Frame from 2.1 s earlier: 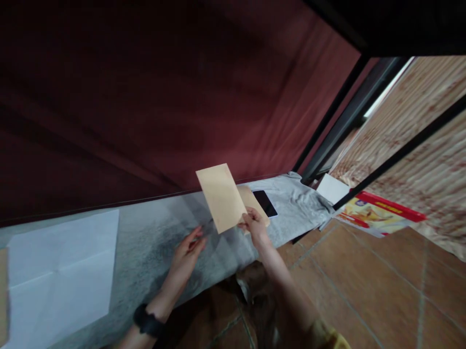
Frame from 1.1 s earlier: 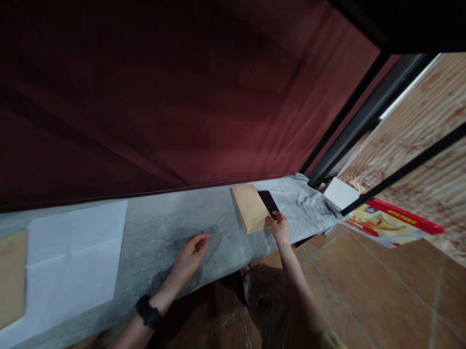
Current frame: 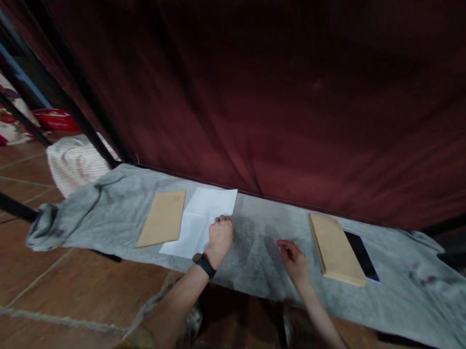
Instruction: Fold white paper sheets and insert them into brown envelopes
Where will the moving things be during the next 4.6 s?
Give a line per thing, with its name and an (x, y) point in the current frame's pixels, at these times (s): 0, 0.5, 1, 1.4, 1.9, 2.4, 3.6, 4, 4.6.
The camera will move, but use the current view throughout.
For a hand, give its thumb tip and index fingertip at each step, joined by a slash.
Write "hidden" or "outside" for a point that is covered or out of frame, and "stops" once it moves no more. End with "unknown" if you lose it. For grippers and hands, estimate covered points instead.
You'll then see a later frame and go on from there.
white paper sheet: (204, 219) (248, 243) (252, 240) (261, 237) (263, 236) (266, 236) (260, 237) (264, 228) (287, 185)
left hand: (226, 226)/(229, 224) (259, 233)/(256, 231) (233, 218)/(230, 214) (243, 216)/(241, 206) (250, 226)/(244, 213) (250, 231)/(249, 216) unknown

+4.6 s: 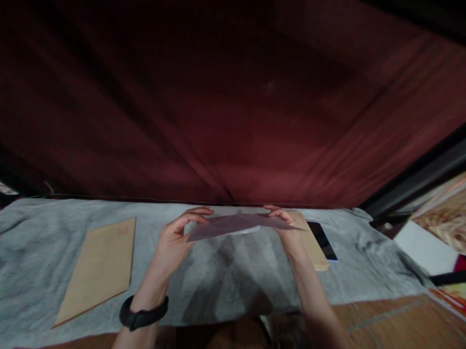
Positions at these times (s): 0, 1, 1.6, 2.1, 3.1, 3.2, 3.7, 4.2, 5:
white paper sheet: (239, 222) (232, 261) (233, 263) (232, 240) (239, 268) (239, 279) (239, 296) (238, 268) (236, 261)
left hand: (209, 226)/(206, 226) (209, 238)/(203, 228) (222, 232)/(219, 234) (220, 219)/(215, 219) (207, 281)/(215, 274) (207, 284)/(217, 274) (207, 317)/(225, 296) (203, 267)/(223, 256) (217, 325)/(236, 281)
right hand: (268, 219)/(267, 219) (263, 245)/(261, 238) (260, 234)/(261, 231) (260, 225)/(259, 223) (270, 282)/(261, 277) (277, 290)/(264, 282) (274, 308)/(260, 303) (269, 281)/(259, 264) (269, 281)/(251, 273)

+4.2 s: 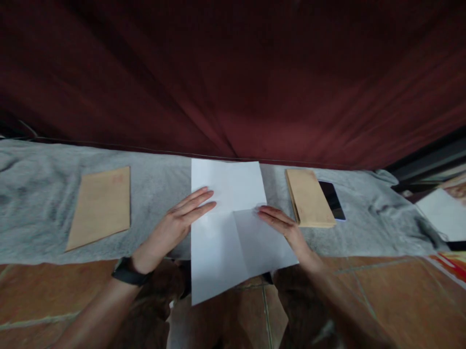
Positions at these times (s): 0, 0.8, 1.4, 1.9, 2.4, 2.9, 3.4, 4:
white paper sheet: (233, 218) (233, 213) (235, 211) (237, 207) (238, 203) (240, 193) stops
left hand: (195, 214)/(217, 206) (212, 263)/(231, 230) (198, 236)/(214, 220) (210, 224)/(225, 213) (217, 231)/(231, 215) (215, 203)/(215, 198) (213, 199)/(213, 194) (212, 198)/(211, 186)
right hand: (266, 232)/(256, 216) (266, 232)/(249, 224) (266, 229)/(253, 224) (267, 227)/(258, 223) (269, 219)/(264, 224) (269, 207)/(266, 212) (266, 202)/(266, 206) (266, 202)/(266, 197)

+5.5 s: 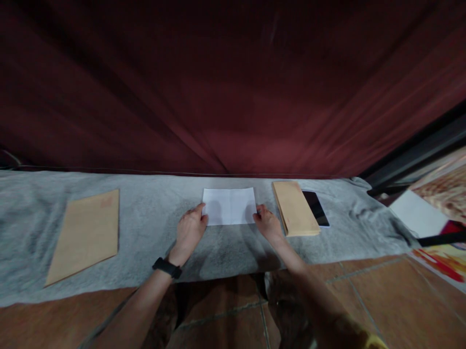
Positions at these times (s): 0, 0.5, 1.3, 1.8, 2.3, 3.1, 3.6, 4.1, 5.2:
white paper sheet: (229, 207) (229, 207) (228, 206) (228, 206) (229, 207) (228, 206) (227, 207) (229, 207) (241, 192)
left hand: (203, 216)/(203, 205) (204, 217)/(205, 209) (231, 211)/(231, 195) (224, 209)/(225, 195) (217, 209)/(210, 195) (228, 218)/(230, 205) (220, 215)/(218, 202) (210, 216)/(204, 202) (220, 204)/(218, 206)
right hand: (256, 215)/(257, 212) (256, 216)/(257, 211) (227, 200)/(225, 192) (227, 205)/(228, 196) (241, 206)/(244, 195) (227, 204)/(228, 194) (233, 205)/(236, 193) (252, 199)/(252, 191) (251, 199)/(252, 198)

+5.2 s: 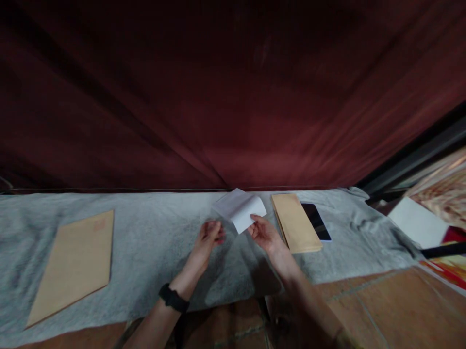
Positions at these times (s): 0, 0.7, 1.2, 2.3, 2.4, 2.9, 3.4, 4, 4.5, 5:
white paper sheet: (240, 208) (231, 222) (233, 233) (232, 232) (233, 232) (235, 233) (233, 233) (232, 233) (233, 233) (236, 233)
left hand: (219, 223)/(217, 223) (222, 234)/(217, 220) (219, 244)/(217, 225) (241, 234)/(232, 219) (240, 235)/(232, 219) (229, 237)/(223, 221) (227, 240)/(226, 225) (234, 254)/(229, 234) (235, 225)/(233, 211) (230, 225)/(226, 210)
right hand: (250, 216)/(252, 214) (233, 250)/(223, 260) (251, 224)/(245, 219) (237, 238)/(233, 221) (238, 236)/(235, 221) (247, 232)/(247, 218) (228, 229)/(226, 218) (231, 224)/(231, 212) (238, 222)/(237, 210) (240, 224)/(242, 211)

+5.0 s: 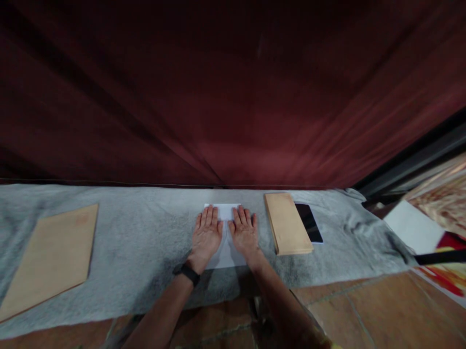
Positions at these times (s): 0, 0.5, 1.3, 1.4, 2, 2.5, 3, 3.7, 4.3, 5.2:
left hand: (219, 223)/(216, 209) (212, 226)/(210, 211) (236, 272)/(237, 248) (237, 274)/(237, 249) (238, 283)/(234, 258) (234, 300)/(236, 267) (231, 296)/(236, 268) (235, 298)/(233, 266) (227, 251)/(224, 230) (210, 247)/(207, 229)
right hand: (230, 223)/(233, 210) (239, 224)/(240, 211) (240, 224)/(242, 211) (239, 224)/(242, 210) (211, 248)/(205, 236) (209, 230)/(207, 218) (216, 220)/(218, 207) (237, 224)/(241, 209) (226, 255)/(224, 237) (234, 257)/(238, 235)

